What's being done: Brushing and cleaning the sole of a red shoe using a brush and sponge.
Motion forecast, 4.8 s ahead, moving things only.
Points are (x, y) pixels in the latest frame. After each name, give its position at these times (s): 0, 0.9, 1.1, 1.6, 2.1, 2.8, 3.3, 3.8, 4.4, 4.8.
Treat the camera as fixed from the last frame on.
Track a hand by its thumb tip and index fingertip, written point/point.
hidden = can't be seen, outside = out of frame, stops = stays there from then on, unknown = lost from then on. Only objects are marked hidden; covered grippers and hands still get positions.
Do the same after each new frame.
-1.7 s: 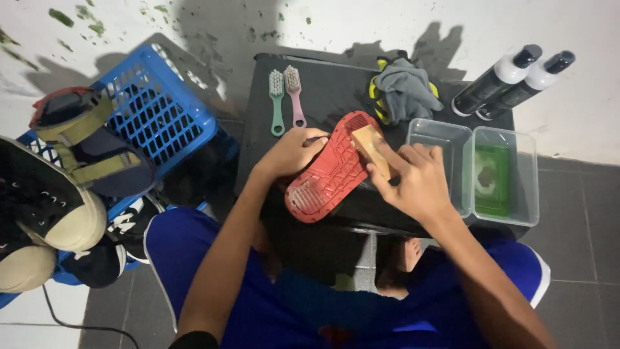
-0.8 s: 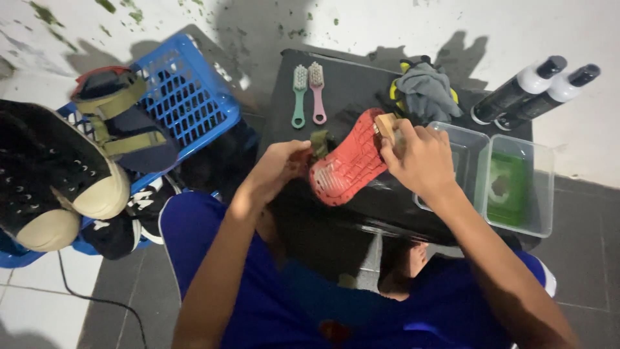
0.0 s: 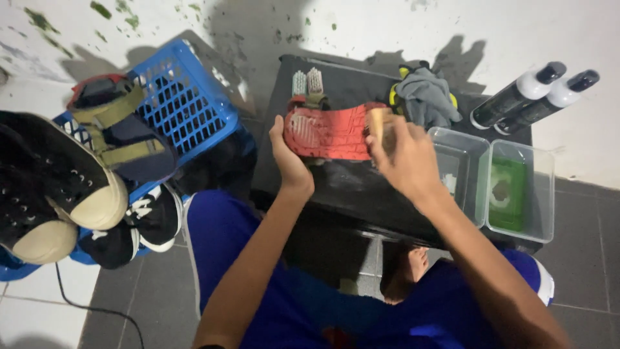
wooden block scrub brush: (378, 130) (382, 123) (394, 115) (382, 123) (379, 125) (367, 131) (357, 134) (353, 135) (385, 115) (378, 118)
left hand: (273, 112)/(295, 117) (269, 130)/(291, 125) stops
right hand: (367, 139)/(388, 126) (377, 144)/(382, 127) (388, 132)/(394, 114) (380, 145)/(382, 124) (378, 147)/(382, 132) (367, 150)/(369, 133) (355, 153)/(355, 135) (350, 154)/(351, 134) (381, 136)/(388, 113) (375, 140)/(380, 122)

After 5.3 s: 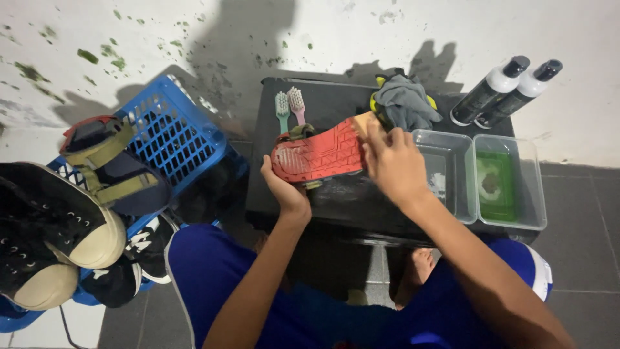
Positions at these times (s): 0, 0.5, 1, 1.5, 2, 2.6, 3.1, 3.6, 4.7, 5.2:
wooden block scrub brush: (368, 130) (374, 128) (365, 134) (351, 143) (345, 144) (369, 128) (366, 130) (361, 139) (372, 135) (377, 130)
right hand: (368, 146)/(371, 124) (371, 144)/(376, 124) (361, 153)/(364, 134) (349, 163)/(351, 144) (349, 163)/(347, 146) (366, 141)/(371, 125) (361, 143)/(368, 124) (356, 158)/(360, 139) (368, 148)/(376, 130) (371, 140)/(379, 125)

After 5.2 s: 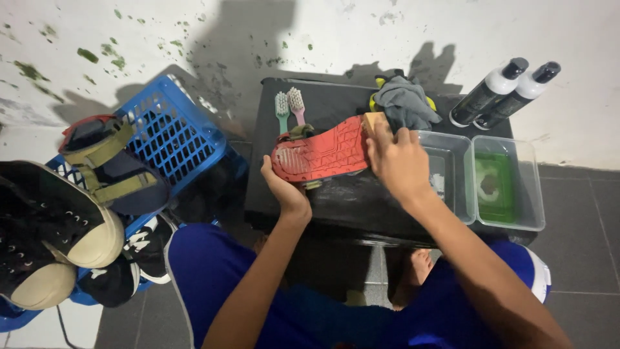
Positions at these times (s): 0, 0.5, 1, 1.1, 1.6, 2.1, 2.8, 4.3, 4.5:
wooden block scrub brush: (377, 130) (360, 132) (351, 140) (357, 129) (366, 123) (370, 125) (351, 131) (361, 132) (364, 131)
right hand: (370, 139)/(379, 124) (354, 147)/(357, 132) (342, 152)/(346, 131) (352, 142)/(362, 128) (361, 133)/(368, 114) (366, 139)/(370, 121) (351, 151)/(354, 138) (360, 153)/(363, 133) (362, 150)/(366, 131)

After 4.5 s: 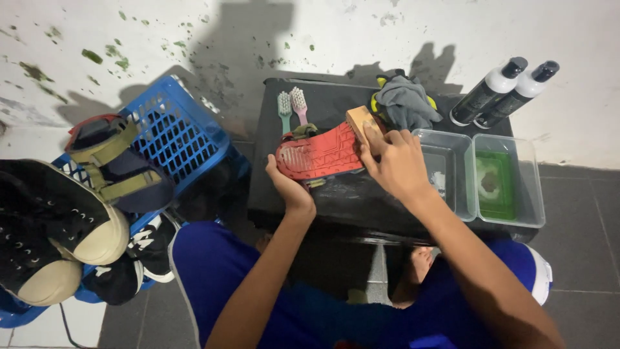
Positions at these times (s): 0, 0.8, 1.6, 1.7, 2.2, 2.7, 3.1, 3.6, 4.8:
red-soled sandal with olive straps: (328, 151) (332, 158) (334, 156) (330, 151) (333, 134) (330, 139) (332, 141) (332, 143) (333, 147)
wooden block scrub brush: (365, 129) (369, 132) (360, 138) (362, 126) (381, 116) (361, 118) (372, 120) (367, 126) (360, 132)
left hand: (265, 154)/(284, 148) (269, 160)/(287, 151) (271, 158)/(284, 153) (269, 150)/(281, 148) (273, 131)/(275, 115) (273, 141)/(285, 122) (275, 144)/(288, 128) (276, 145)/(289, 130) (277, 151)/(288, 134)
right hand: (363, 147)/(367, 129) (369, 159)/(383, 153) (368, 170)/(378, 152) (366, 156)/(376, 139) (377, 137)/(384, 109) (362, 145)/(364, 117) (364, 143)/(370, 115) (366, 145)/(367, 119) (365, 157)/(361, 126)

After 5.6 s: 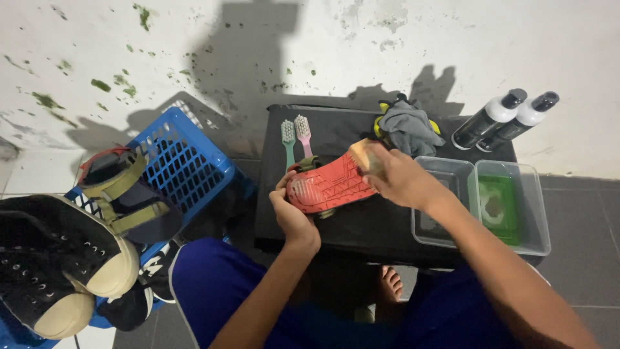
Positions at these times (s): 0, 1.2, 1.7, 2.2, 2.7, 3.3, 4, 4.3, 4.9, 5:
wooden block scrub brush: (364, 157) (370, 155) (371, 165) (374, 159) (371, 162) (375, 156) (369, 164) (374, 163) (385, 153) (378, 161)
right hand: (369, 181)/(365, 151) (369, 178)/(369, 148) (370, 186)/(367, 153) (371, 178)/(373, 148) (371, 180)/(371, 155) (378, 173)/(379, 148) (369, 184)/(369, 159) (370, 180)/(374, 156) (379, 169)/(386, 147) (373, 179)/(378, 155)

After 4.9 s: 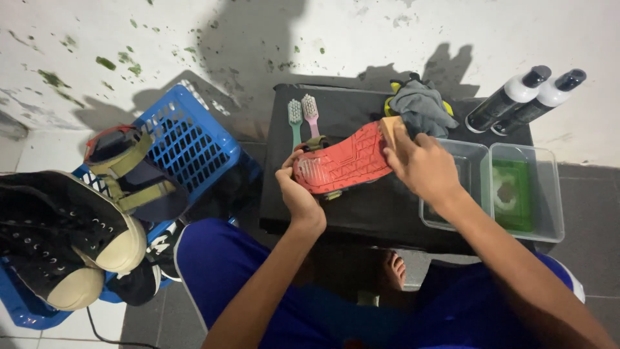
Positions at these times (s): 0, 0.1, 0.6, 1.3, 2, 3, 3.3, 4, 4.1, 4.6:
wooden block scrub brush: (394, 137) (387, 145) (374, 149) (381, 145) (391, 130) (368, 152) (381, 141) (387, 130) (385, 134) (371, 150)
right hand: (388, 153)/(396, 130) (382, 163)/(387, 138) (372, 168)/(377, 144) (379, 162)/(383, 140) (391, 148)/(397, 130) (364, 172)/(372, 162) (380, 159)/(383, 144) (388, 145)/(391, 127) (386, 150)/(388, 131) (371, 168)/(370, 148)

